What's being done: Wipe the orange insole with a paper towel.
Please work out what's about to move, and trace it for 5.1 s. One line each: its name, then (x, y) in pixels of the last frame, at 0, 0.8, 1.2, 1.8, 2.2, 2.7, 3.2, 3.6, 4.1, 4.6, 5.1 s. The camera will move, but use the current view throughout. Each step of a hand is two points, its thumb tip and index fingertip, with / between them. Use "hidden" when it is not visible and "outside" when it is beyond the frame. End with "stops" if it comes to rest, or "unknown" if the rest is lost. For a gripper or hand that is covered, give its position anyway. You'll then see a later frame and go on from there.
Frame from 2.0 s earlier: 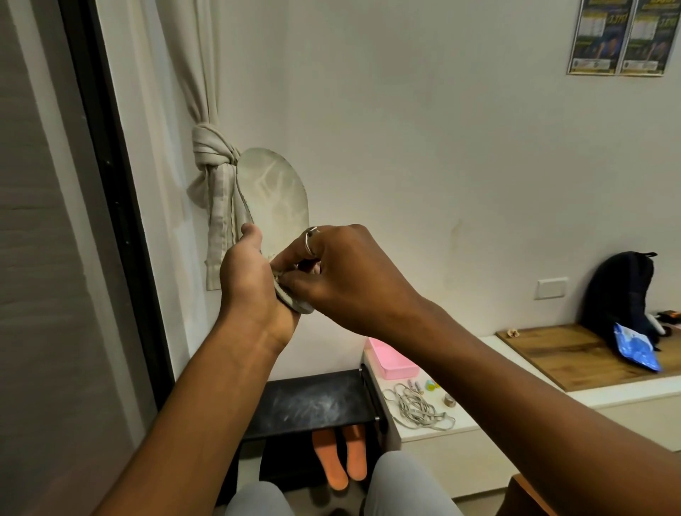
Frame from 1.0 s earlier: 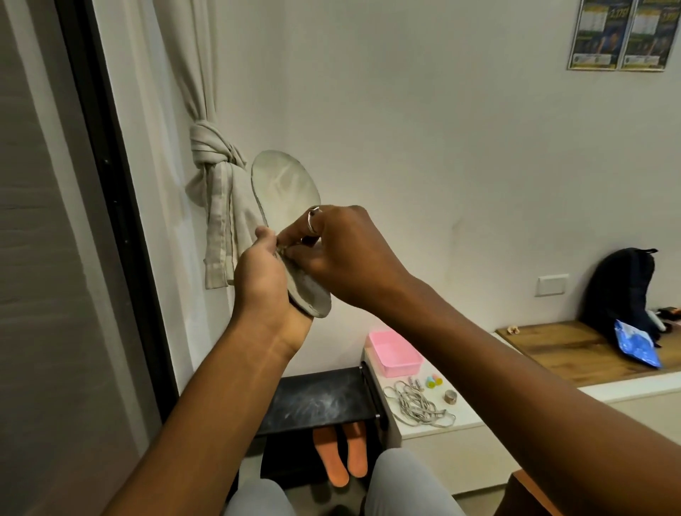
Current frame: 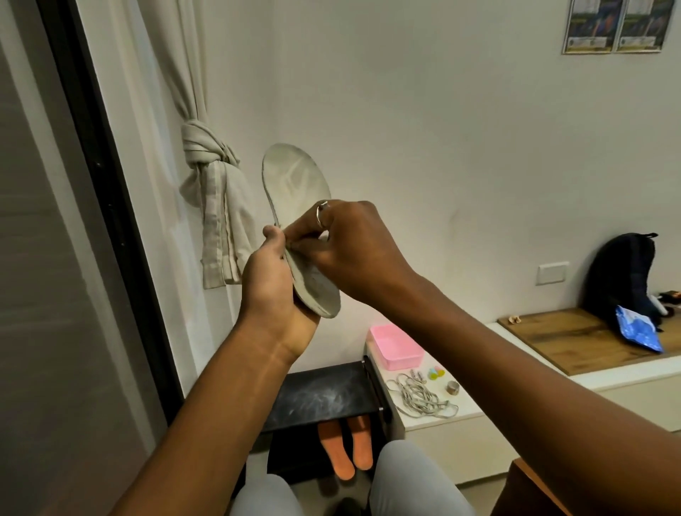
off-white insole with red logo: (298, 211) (309, 214) (309, 221) (326, 272) (342, 279) (342, 278) (331, 307) (335, 314) stops
small wad of paper towel: (288, 246) (303, 253) (302, 256) (312, 224) (326, 196) (330, 194) (305, 214) (315, 212) (315, 207) stops
left hand: (272, 230)/(318, 226) (285, 224)/(322, 222) (290, 225)/(342, 224) (287, 222)/(340, 222) (303, 223)/(360, 235) (305, 223)/(362, 232) (286, 217)/(342, 219) (294, 217)/(357, 226) (299, 220)/(365, 236) (296, 218)/(358, 229) (293, 217)/(352, 226)
right hand: (296, 243)/(286, 238) (312, 250)/(301, 243) (314, 253)/(304, 246) (322, 227)/(311, 222) (336, 200)/(326, 193) (339, 196)/(329, 192) (318, 220)/(307, 218) (326, 215)/(318, 209) (329, 210)/(317, 207) (322, 214)/(310, 209) (329, 211)/(318, 206)

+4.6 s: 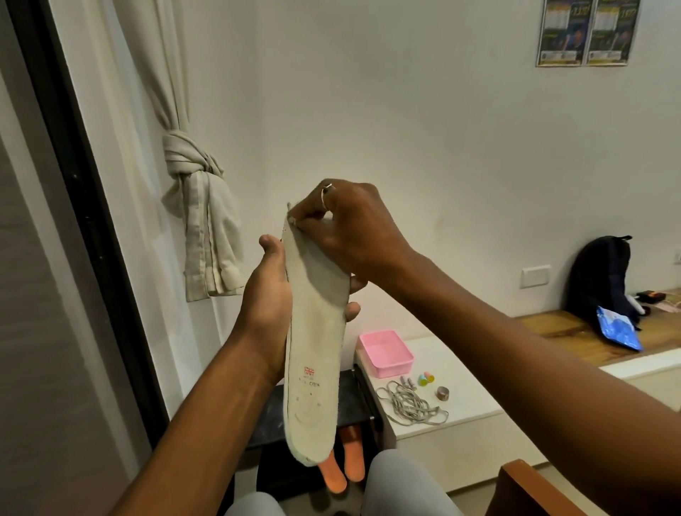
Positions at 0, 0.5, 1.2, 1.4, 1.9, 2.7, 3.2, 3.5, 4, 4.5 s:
off-white insole with red logo: (317, 328) (314, 326) (303, 325) (317, 324) (308, 318) (314, 323) (322, 326) (321, 326) (316, 325) (320, 331)
small wad of paper towel: (292, 218) (297, 217) (276, 278) (283, 232) (292, 251) (292, 230) (313, 205) (326, 227) (319, 283) (327, 266)
left hand: (278, 229)/(342, 239) (275, 228)/(336, 235) (252, 225)/(322, 234) (271, 228)/(335, 236) (265, 224)/(322, 232) (281, 228)/(341, 246) (286, 229)/(346, 250) (287, 230)/(339, 244) (288, 227)/(335, 248) (293, 231)/(340, 252)
right hand: (305, 224)/(293, 219) (313, 221)/(301, 216) (288, 280)/(283, 270) (295, 236)/(287, 230) (308, 251)/(297, 253) (304, 231)/(296, 227) (324, 208)/(316, 205) (337, 228)/(328, 228) (343, 282)/(327, 281) (351, 260)/(335, 260)

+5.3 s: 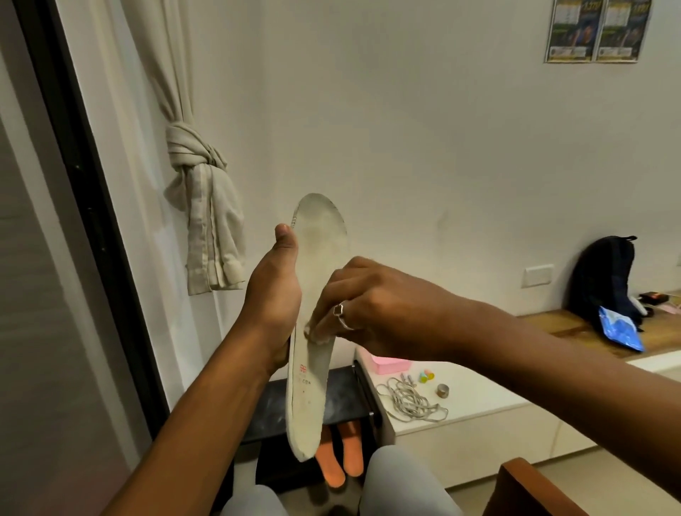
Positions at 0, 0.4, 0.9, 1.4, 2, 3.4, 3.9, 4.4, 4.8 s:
off-white insole with red logo: (309, 309) (313, 325) (313, 326) (322, 328) (330, 332) (332, 331) (331, 327) stops
small wad of paper towel: (310, 331) (314, 309) (310, 304) (317, 232) (314, 214) (315, 216) (337, 203) (327, 233) (316, 229)
left hand: (286, 220)/(321, 246) (283, 218)/(314, 248) (281, 218)/(316, 253) (296, 228)/(338, 240) (299, 229)/(349, 237) (304, 222)/(362, 234) (315, 224)/(339, 220) (309, 224)/(337, 215) (303, 225)/(341, 232)
right hand: (332, 337)/(324, 333) (337, 309)/(332, 308) (328, 306)/(325, 305) (332, 234)/(326, 229) (329, 219)/(323, 211) (333, 219)/(325, 211) (349, 204)/(341, 202) (341, 236)/(330, 234) (331, 226)/(322, 221)

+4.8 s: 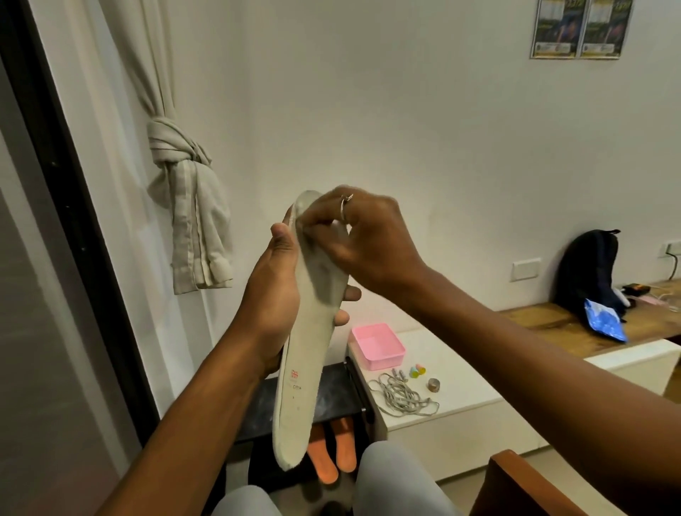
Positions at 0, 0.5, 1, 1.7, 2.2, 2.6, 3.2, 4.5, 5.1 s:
off-white insole with red logo: (313, 327) (316, 331) (315, 320) (314, 322) (304, 315) (308, 313) (296, 314) (307, 319) (305, 312)
small wad of paper towel: (301, 226) (289, 217) (312, 225) (325, 232) (304, 268) (306, 224) (270, 248) (275, 228) (307, 263)
left hand: (286, 221)/(327, 228) (265, 214)/(344, 231) (290, 219)/(320, 217) (292, 218)/(320, 214) (283, 216)/(304, 220) (272, 215)/(318, 226) (245, 217)/(311, 228) (267, 221)/(323, 233) (274, 217)/(311, 225)
right hand: (317, 222)/(307, 218) (308, 219)/(298, 212) (328, 224)/(319, 225) (339, 233)/(327, 234) (320, 268)/(308, 268) (320, 225)/(313, 222) (286, 245)/(280, 233) (293, 238)/(287, 228) (323, 265)/(316, 265)

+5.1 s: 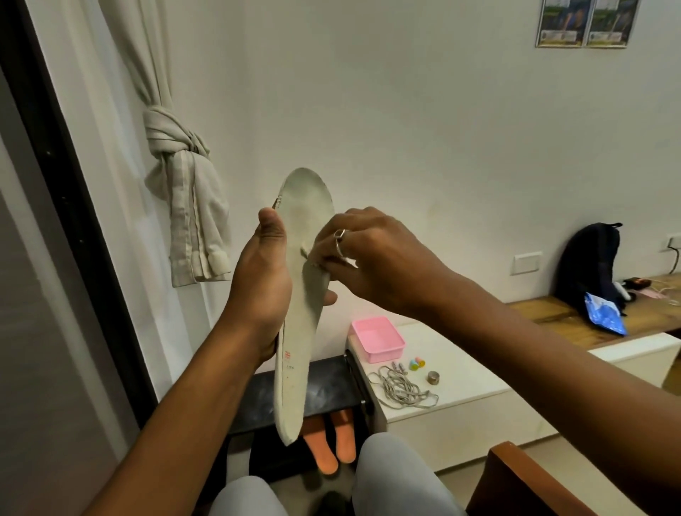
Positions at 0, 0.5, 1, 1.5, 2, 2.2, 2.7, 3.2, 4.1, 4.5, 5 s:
off-white insole with red logo: (304, 303) (315, 310) (310, 279) (302, 278) (300, 285) (293, 283) (286, 269) (279, 265) (296, 290) (291, 280) (287, 276)
small wad of paper towel: (306, 254) (324, 248) (324, 230) (309, 255) (306, 255) (298, 287) (278, 292) (263, 293) (281, 265) (293, 268) (301, 303)
left hand: (272, 206)/(310, 216) (299, 213)/(326, 223) (284, 219)/(334, 225) (269, 217)/(317, 227) (292, 228)/(327, 242) (279, 227)/(324, 240) (264, 220)/(311, 231) (251, 219)/(296, 231) (270, 233)/(304, 243) (263, 228)/(299, 240) (260, 229)/(286, 241)
right hand: (323, 256)/(316, 256) (339, 248)/(331, 249) (337, 226)/(329, 229) (318, 260)/(312, 255) (315, 258)/(309, 253) (308, 290)/(301, 283) (294, 294)/(286, 286) (281, 301)/(274, 290) (295, 267)/(285, 262) (308, 274)/(303, 273) (317, 307)/(308, 306)

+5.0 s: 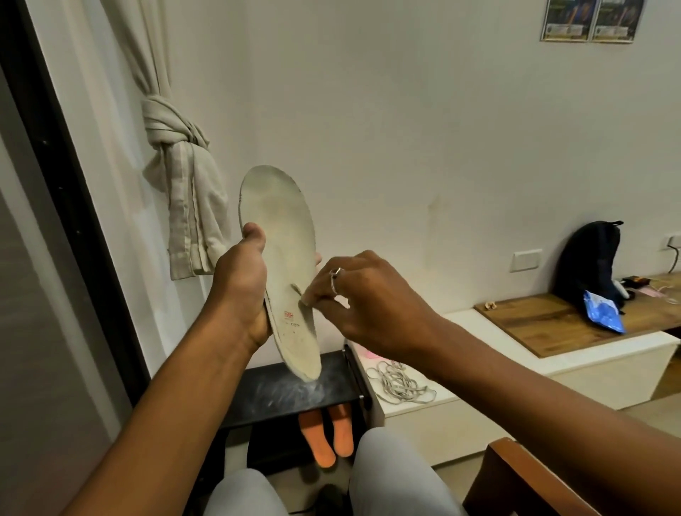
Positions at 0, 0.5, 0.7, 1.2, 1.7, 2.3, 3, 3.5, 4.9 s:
off-white insole with red logo: (287, 269) (307, 259) (300, 245) (294, 243) (283, 243) (281, 243) (272, 230) (281, 230) (290, 291)
small wad of paper towel: (301, 297) (314, 244) (297, 272) (282, 274) (273, 295) (271, 290) (282, 247) (282, 267) (268, 266)
left hand: (260, 221)/(286, 233) (304, 218)/(342, 230) (271, 215)/(331, 225) (262, 219)/(322, 228) (241, 210)/(304, 226) (243, 213)/(302, 227) (236, 211)/(294, 217) (244, 211)/(299, 227) (228, 208)/(302, 210)
right hand: (317, 301)/(308, 299) (326, 246)/(318, 243) (308, 268)/(303, 261) (298, 275)/(290, 266) (292, 299)/(284, 290) (287, 292)/(281, 282) (292, 253)/(289, 247) (298, 274)/(286, 271) (282, 270)/(276, 261)

